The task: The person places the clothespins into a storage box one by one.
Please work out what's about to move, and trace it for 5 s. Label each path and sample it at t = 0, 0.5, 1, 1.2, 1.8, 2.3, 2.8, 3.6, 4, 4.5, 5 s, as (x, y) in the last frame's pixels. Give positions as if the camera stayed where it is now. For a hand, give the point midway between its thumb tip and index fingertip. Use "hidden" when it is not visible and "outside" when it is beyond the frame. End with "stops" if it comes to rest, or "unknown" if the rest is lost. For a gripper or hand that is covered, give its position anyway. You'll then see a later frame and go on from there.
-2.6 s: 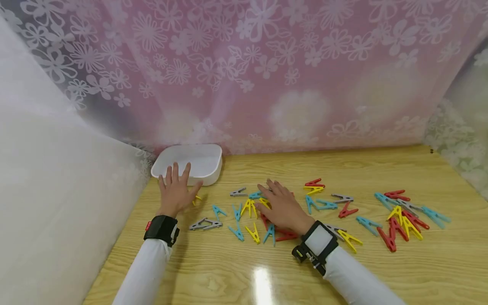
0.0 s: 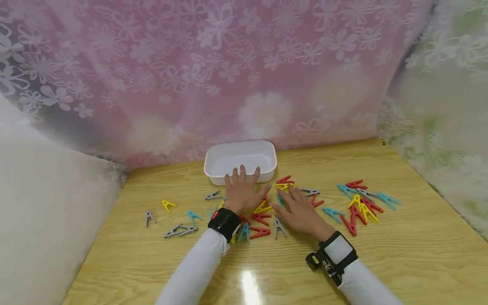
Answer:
white plastic storage box: (240, 161) (247, 160) (247, 161) (247, 160) (247, 161) (250, 166) (253, 173) stops
left hand: (268, 176) (262, 168) (214, 148) (214, 146) (215, 157) (217, 168) (225, 189) (230, 193) (221, 189) (230, 164) (238, 164)

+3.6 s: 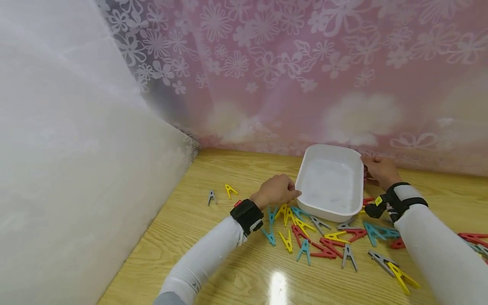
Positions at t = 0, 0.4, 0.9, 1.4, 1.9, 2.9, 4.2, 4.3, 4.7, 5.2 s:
red clothespin: (368, 202) (368, 202) (368, 202) (368, 202) (368, 202) (374, 194) (331, 181) stops
left hand: (299, 197) (291, 191) (303, 165) (310, 166) (308, 170) stops
right hand: (364, 159) (370, 162) (395, 173) (413, 187) (393, 193) (381, 197) (363, 171) (369, 172) (400, 185) (472, 208)

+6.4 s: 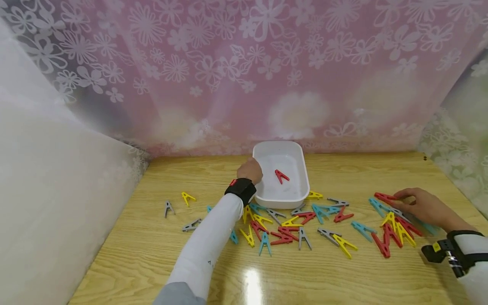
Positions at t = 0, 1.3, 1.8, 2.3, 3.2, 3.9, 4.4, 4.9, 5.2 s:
red clothespin: (386, 198) (279, 187) stops
blue clothespin: (429, 227) (429, 227) (429, 227) (428, 223) (427, 218) (424, 213) (360, 178) (289, 164) (273, 173)
right hand: (394, 200) (299, 174) (343, 179) (398, 194) (430, 221) (434, 216) (367, 183) (298, 169) (284, 169)

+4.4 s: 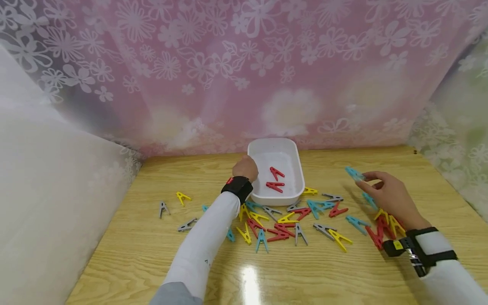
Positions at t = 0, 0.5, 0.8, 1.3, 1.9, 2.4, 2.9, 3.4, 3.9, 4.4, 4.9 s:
blue clothespin: (355, 175) (284, 162) (269, 172) (265, 175) stops
gray clothespin: (394, 207) (394, 207) (394, 207) (394, 207) (394, 207) (394, 207) (394, 203) (401, 200) (376, 174) (310, 161) (268, 183)
right hand: (362, 180) (293, 167) (279, 167) (298, 167) (364, 179) (401, 205) (402, 207) (410, 204) (383, 179) (316, 166) (280, 177)

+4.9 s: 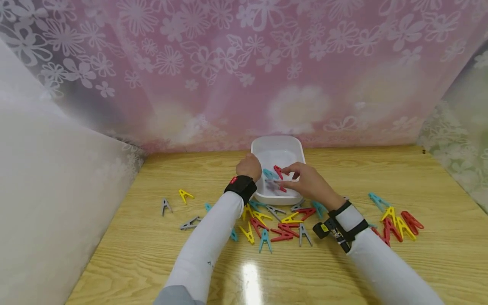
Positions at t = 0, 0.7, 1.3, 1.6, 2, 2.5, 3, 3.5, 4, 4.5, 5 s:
red clothespin: (412, 221) (412, 221) (412, 221) (412, 221) (412, 221) (413, 223) (411, 223) (375, 186) (299, 158) (290, 179) (290, 179)
left hand: (257, 163) (256, 164) (257, 163) (257, 163) (257, 163) (257, 163) (257, 164) (257, 163) (257, 164) (255, 153) (259, 152)
right hand: (285, 177) (320, 171) (402, 201) (414, 211) (424, 215) (429, 225) (424, 229) (383, 192) (306, 163) (346, 173) (403, 213)

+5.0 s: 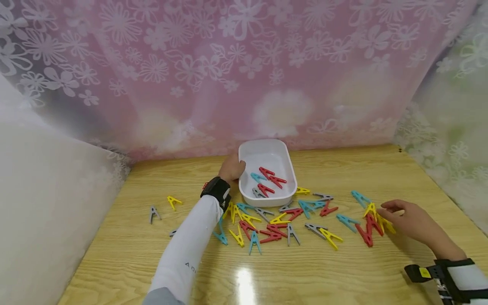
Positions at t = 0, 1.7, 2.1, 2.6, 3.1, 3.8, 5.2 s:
yellow clothespin: (385, 223) (387, 216) (337, 183) (281, 181) (275, 194) stops
blue clothespin: (361, 198) (361, 198) (361, 198) (361, 198) (362, 198) (363, 197) (309, 166)
right hand: (382, 208) (388, 222) (342, 191) (292, 182) (330, 181) (368, 200) (314, 171)

